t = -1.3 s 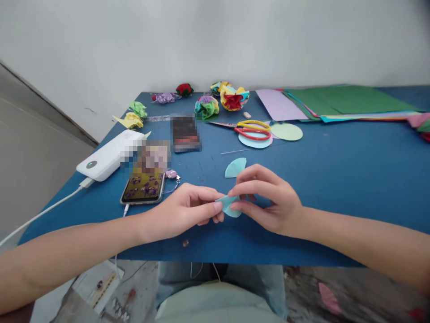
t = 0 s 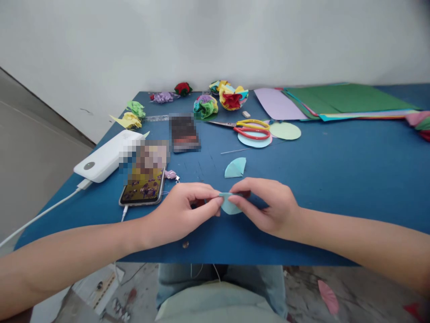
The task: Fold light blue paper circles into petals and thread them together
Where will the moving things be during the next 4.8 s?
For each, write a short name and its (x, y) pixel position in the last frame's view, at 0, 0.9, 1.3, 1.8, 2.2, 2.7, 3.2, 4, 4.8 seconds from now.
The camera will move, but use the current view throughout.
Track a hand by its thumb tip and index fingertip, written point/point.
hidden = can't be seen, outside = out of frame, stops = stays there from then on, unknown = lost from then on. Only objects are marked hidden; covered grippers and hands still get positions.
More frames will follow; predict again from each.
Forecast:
light blue folded paper circle: (230, 203) (229, 213) (228, 215) (230, 217) (237, 215) (239, 206) (233, 209) (225, 216) (223, 222)
left hand: (223, 200)/(219, 217) (222, 204)/(226, 206) (222, 209)/(221, 214) (218, 212)/(229, 213) (227, 218)/(221, 232) (229, 213)/(219, 236) (226, 217)/(227, 235) (229, 228)/(233, 241) (225, 231)/(221, 251)
right hand: (233, 201)/(232, 198) (232, 205)/(230, 207) (229, 214)/(232, 213) (230, 212)/(233, 213) (238, 208)/(237, 214) (231, 210)/(232, 215) (229, 213)/(231, 224) (227, 221)/(234, 233) (228, 224)/(231, 234)

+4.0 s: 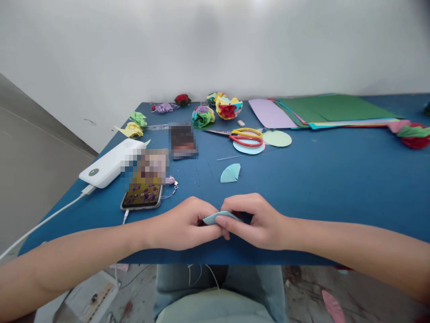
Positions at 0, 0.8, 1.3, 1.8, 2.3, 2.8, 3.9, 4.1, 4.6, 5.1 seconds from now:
light blue folded paper circle: (220, 218) (218, 224) (217, 219) (216, 216) (228, 213) (225, 207) (218, 217) stops
left hand: (224, 229)/(228, 242) (220, 232)/(217, 252) (223, 228)/(220, 248) (224, 225)/(218, 243) (223, 209)/(215, 223) (216, 198)/(218, 197) (218, 209)/(217, 216) (217, 208)/(218, 214) (215, 210)/(219, 215) (214, 210)/(209, 220)
right hand: (222, 222)/(228, 235) (222, 225)/(226, 236) (224, 222)/(235, 238) (224, 218)/(230, 223) (229, 208)/(245, 220) (229, 203)/(249, 216) (233, 215)/(224, 213) (226, 213)/(224, 206) (227, 208)/(228, 210) (227, 212)/(225, 215)

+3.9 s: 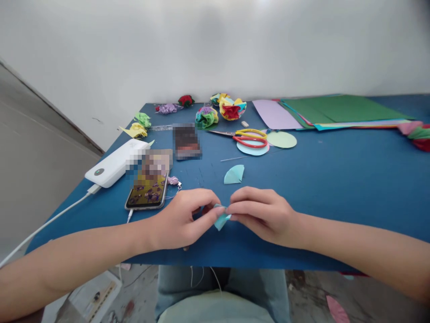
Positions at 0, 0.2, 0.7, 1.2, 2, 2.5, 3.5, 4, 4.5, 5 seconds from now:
light blue folded paper circle: (222, 218) (222, 216) (224, 215) (223, 215) (223, 217) (229, 235) (227, 233) (228, 224) (227, 221) (229, 219)
left hand: (222, 211)/(220, 217) (221, 209)/(222, 215) (219, 211)/(223, 216) (217, 211)/(213, 221) (221, 217)/(206, 226) (226, 231)/(211, 241) (226, 237)/(222, 254) (225, 228)/(230, 240) (226, 227)/(223, 241) (222, 228)/(223, 240)
right hand: (237, 217)/(228, 214) (230, 215)/(228, 207) (231, 210)/(232, 211) (231, 213)/(229, 216) (231, 213)/(232, 217) (231, 225)/(237, 235) (230, 232)/(246, 244) (230, 232)/(229, 241) (230, 237)/(228, 243) (232, 231)/(237, 242)

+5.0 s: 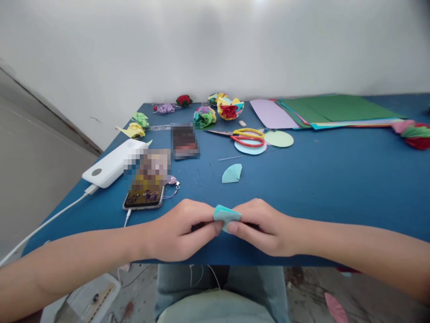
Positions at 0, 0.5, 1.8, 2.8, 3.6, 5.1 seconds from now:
left hand: (220, 227)/(221, 238) (223, 232)/(221, 242) (219, 197)/(225, 191) (219, 208)/(216, 222) (219, 210)/(221, 220) (218, 207)/(221, 216)
right hand: (230, 229)/(234, 240) (230, 229)/(239, 243) (243, 225)/(231, 221) (228, 210)/(233, 210) (229, 211)/(230, 210) (231, 207)/(223, 203)

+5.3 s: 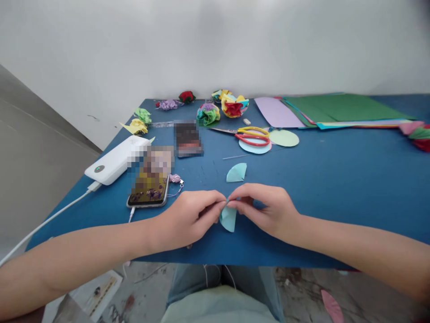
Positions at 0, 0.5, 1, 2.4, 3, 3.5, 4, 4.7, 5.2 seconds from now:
light blue folded paper circle: (228, 216) (230, 217) (229, 211) (236, 201) (235, 196) (233, 194) (233, 198) (232, 198) (231, 202)
left hand: (223, 208)/(228, 212) (224, 211)/(228, 218) (222, 209)/(220, 217) (233, 202)/(228, 217) (233, 200)/(232, 211) (227, 189)/(219, 205) (224, 188)/(228, 175) (228, 197)/(229, 202) (226, 200)/(232, 207)
right hand: (233, 206)/(231, 202) (234, 204)/(233, 204) (231, 209)/(235, 214) (235, 197)/(248, 211) (237, 204)/(260, 220) (250, 207)/(260, 218) (250, 207)/(239, 203) (245, 208)/(238, 205) (239, 202)/(240, 205)

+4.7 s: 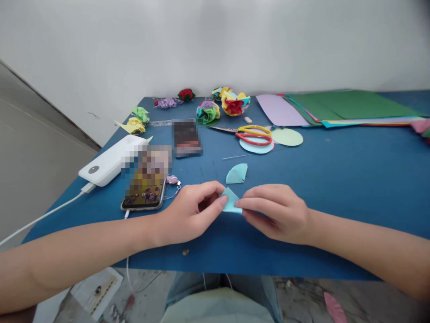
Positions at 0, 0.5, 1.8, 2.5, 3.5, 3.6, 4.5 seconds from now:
light blue folded paper circle: (231, 201) (230, 206) (230, 212) (229, 207) (232, 210) stops
left hand: (227, 200)/(229, 205) (225, 204)/(231, 211) (232, 208)/(222, 225) (233, 212)/(222, 227) (232, 213)/(226, 230) stops
right hand: (246, 212)/(238, 209) (239, 206)/(240, 209) (246, 215)/(237, 212) (238, 212)/(236, 209) (238, 210)/(236, 212) (239, 210)/(236, 214) (238, 211)/(233, 201)

